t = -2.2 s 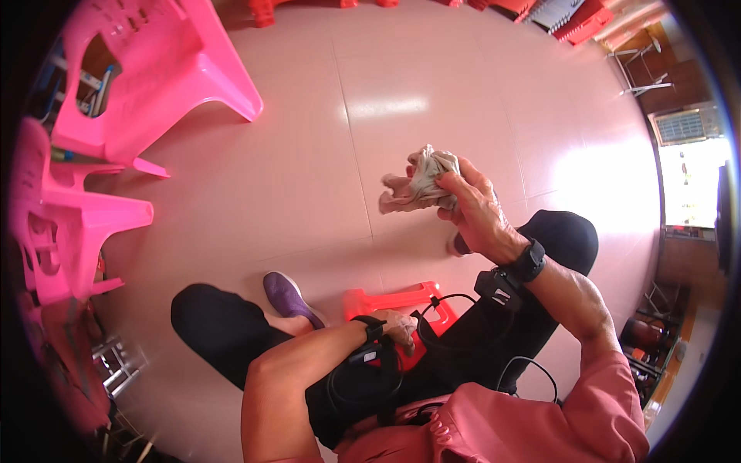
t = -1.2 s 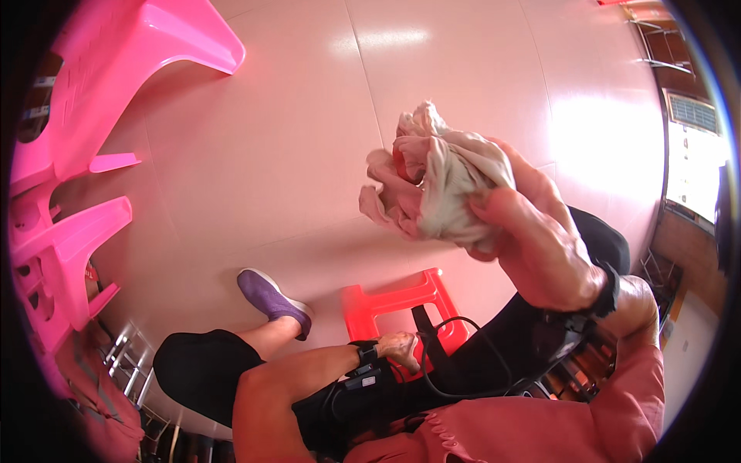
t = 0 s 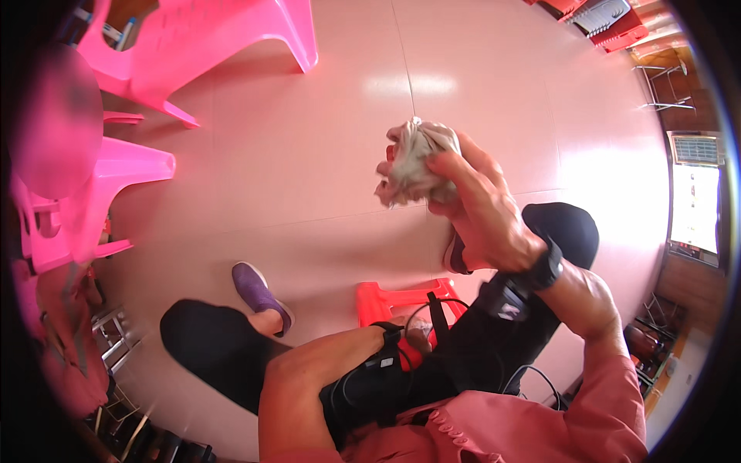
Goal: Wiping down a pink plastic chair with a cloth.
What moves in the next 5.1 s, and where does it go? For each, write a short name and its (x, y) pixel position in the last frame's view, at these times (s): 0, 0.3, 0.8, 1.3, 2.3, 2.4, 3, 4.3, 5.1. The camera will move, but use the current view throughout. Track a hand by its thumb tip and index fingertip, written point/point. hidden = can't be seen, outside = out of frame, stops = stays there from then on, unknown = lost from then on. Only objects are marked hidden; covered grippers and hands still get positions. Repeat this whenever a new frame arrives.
crumpled gray cloth: (417, 162) (408, 185) (388, 242) (377, 273) (326, 266) (326, 265) (347, 278) (107, 72) (216, 356)
pink plastic armchair: (87, 203) (87, 203) (87, 203) (87, 203) (87, 203) (63, 174) (66, 181) (144, 189) (153, 213)
small red plastic stool: (408, 313) (385, 339) (377, 342) (365, 357) stops
left hand: (416, 362)/(409, 348) (401, 377)/(396, 364) (396, 379)/(391, 364) (347, 261)/(336, 263) (68, 120)/(55, 145) (69, 119)/(60, 142) (76, 175)/(69, 184) (308, 335)/(265, 317) (99, 297)/(72, 290)
right hand: (438, 155)/(419, 144) (438, 191)/(418, 172) (415, 247)/(401, 215) (399, 260)/(382, 229) (353, 279)/(348, 244) (351, 276)/(351, 244) (365, 289)/(357, 256) (128, 190)/(96, 143) (248, 377)/(229, 375)

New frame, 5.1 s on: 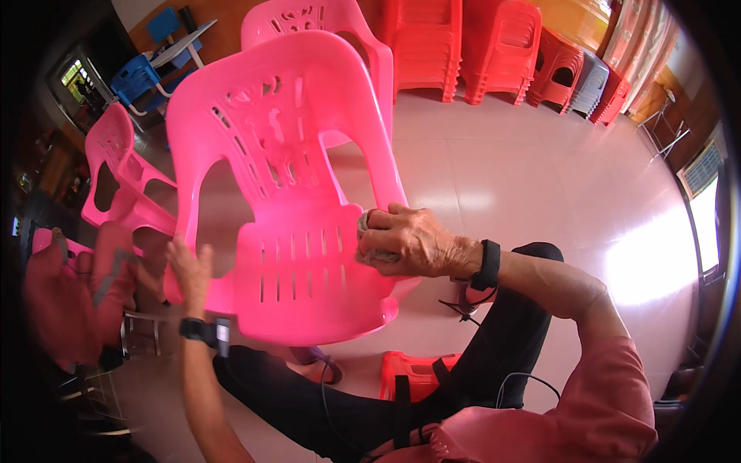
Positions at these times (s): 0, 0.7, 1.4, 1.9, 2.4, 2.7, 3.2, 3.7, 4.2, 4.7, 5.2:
crumpled gray cloth: (370, 231) (397, 204) (369, 167) (341, 54) (349, 25) (339, 21) (217, 113) (243, 62) (316, 189) (287, 68) (326, 157)
pink plastic armchair: (295, 208) (306, 198) (329, 177) (332, 182) (328, 181) (332, 178) (332, 177) (328, 177) (337, 176) stops
left hand: (209, 249)/(185, 231) (195, 262)/(176, 254) (232, 256)/(213, 250) (233, 257)/(216, 252) (235, 259)/(215, 252) (238, 261)/(215, 248) (237, 259)/(213, 243) stops
right hand: (376, 258)/(372, 246) (401, 221)/(399, 210) (350, 122)/(350, 109) (368, 91)/(368, 65) (362, 31)/(367, 21) (335, 11)/(337, 4) (214, 120)/(197, 116) (255, 67)/(242, 53) (322, 187)/(313, 179) (318, 44)/(303, 30) (337, 166)/(328, 150)

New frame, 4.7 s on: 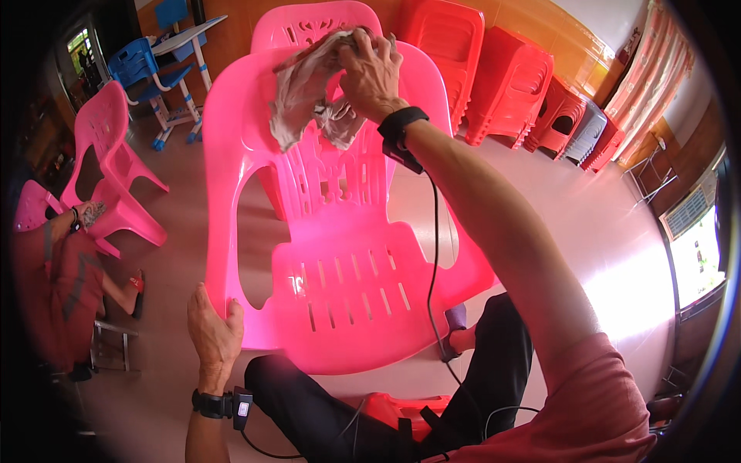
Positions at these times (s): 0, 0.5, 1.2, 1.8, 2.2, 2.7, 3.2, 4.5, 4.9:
crumpled gray cloth: (313, 90) (335, 195) (366, 189) (304, 222) (367, 237) (320, 237) (273, 278) (347, 329) (412, 252)
pink plastic armchair: (338, 214) (339, 216) (342, 219) (330, 226) (340, 221) (327, 232) (341, 232) (380, 237) (374, 233)
left hand: (230, 303)/(205, 285) (230, 305)/(202, 287) (235, 300)/(212, 283) (227, 307)/(199, 292) (230, 298)/(203, 283) (237, 299)/(207, 282) (232, 289)/(208, 276) (263, 311)/(250, 303) (252, 323)/(248, 308)
right hand: (354, 69)/(340, 49) (346, 207)/(339, 187) (371, 178)/(370, 159) (306, 246)/(308, 217) (380, 244)/(377, 226) (322, 258)/(334, 232) (288, 297)/(286, 279) (353, 352)/(357, 339) (421, 269)/(429, 250)

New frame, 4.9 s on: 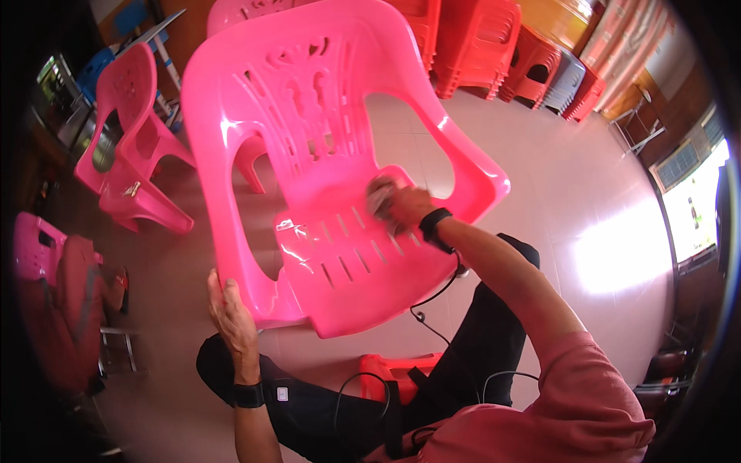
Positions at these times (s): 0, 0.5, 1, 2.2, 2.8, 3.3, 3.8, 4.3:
crumpled gray cloth: (383, 200) (295, 236) (284, 262) (222, 196) (241, 296) (281, 335) (302, 336) (340, 260)
left hand: (227, 280)/(225, 269) (225, 281)/(222, 264) (288, 294)/(245, 249) (197, 224)/(201, 197) (252, 340)/(227, 320) (288, 326)/(286, 318) (288, 326)/(296, 321) (354, 286)/(343, 274)
right hand: (394, 216)/(400, 196) (303, 254)/(301, 231) (304, 287)/(279, 253) (350, 265)/(349, 265) (346, 258)/(345, 259) (343, 259)/(341, 260) (349, 259)/(346, 258) (374, 230)/(349, 236)

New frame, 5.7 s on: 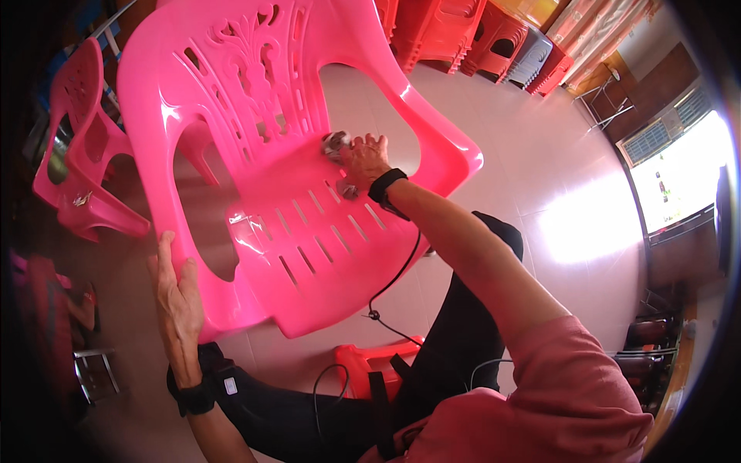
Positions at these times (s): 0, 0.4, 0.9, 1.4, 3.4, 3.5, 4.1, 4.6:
crumpled gray cloth: (340, 150) (355, 222) (361, 252) (418, 255) (406, 239) (395, 247) (396, 217) (361, 289)
pink plastic armchair: (289, 168) (287, 169) (280, 174) (290, 173) (313, 130) (312, 131) (339, 123) (343, 119)
left hand: (186, 261)/(168, 233) (179, 255)/(165, 228) (176, 254)/(161, 227) (179, 249)/(165, 221) (297, 160)/(274, 141) (304, 157)/(281, 136) (367, 119)/(348, 107) (384, 114)/(365, 103)
right hand: (341, 178)/(345, 153) (344, 249)/(352, 222) (372, 286)/(361, 254) (414, 255)/(423, 244) (407, 243)/(421, 226) (396, 253)/(411, 233) (387, 252)/(406, 197) (357, 315)/(360, 294)

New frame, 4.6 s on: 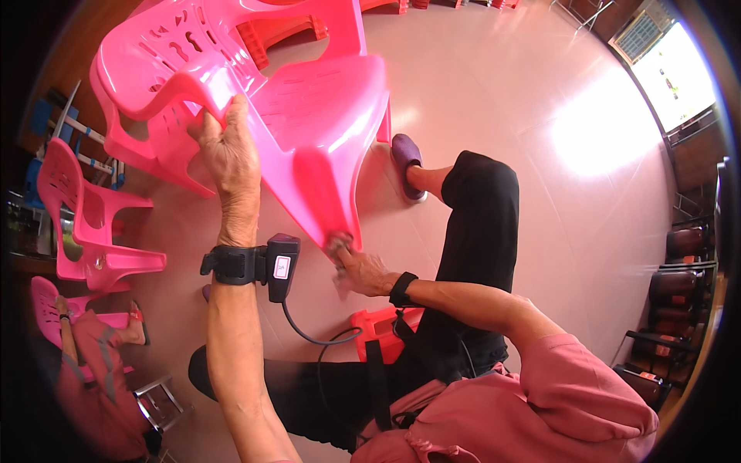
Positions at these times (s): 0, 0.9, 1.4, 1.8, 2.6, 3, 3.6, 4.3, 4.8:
crumpled gray cloth: (340, 255) (316, 233) (331, 256) (313, 299) (308, 234) (299, 118) (234, 171) (57, 225) (267, 186)
pink plastic armchair: (255, 104) (243, 129) (234, 137) (229, 135) (194, 122) (170, 113) (169, 136) (157, 145) (162, 139)
left hand: (238, 95)/(233, 91) (281, 240)/(266, 222) (266, 289)/(252, 269) (169, 223)/(177, 184) (245, 187)/(215, 181) (237, 185)/(187, 132) (52, 176)/(59, 158) (45, 244)/(34, 210) (84, 263)/(82, 225)
right hand: (343, 282)/(341, 259) (315, 234)/(310, 207) (328, 258)/(328, 240) (315, 290)/(307, 279) (313, 246)/(310, 213) (307, 120)/(302, 88) (239, 172)/(233, 138) (102, 278)/(58, 228) (301, 230)/(266, 185)

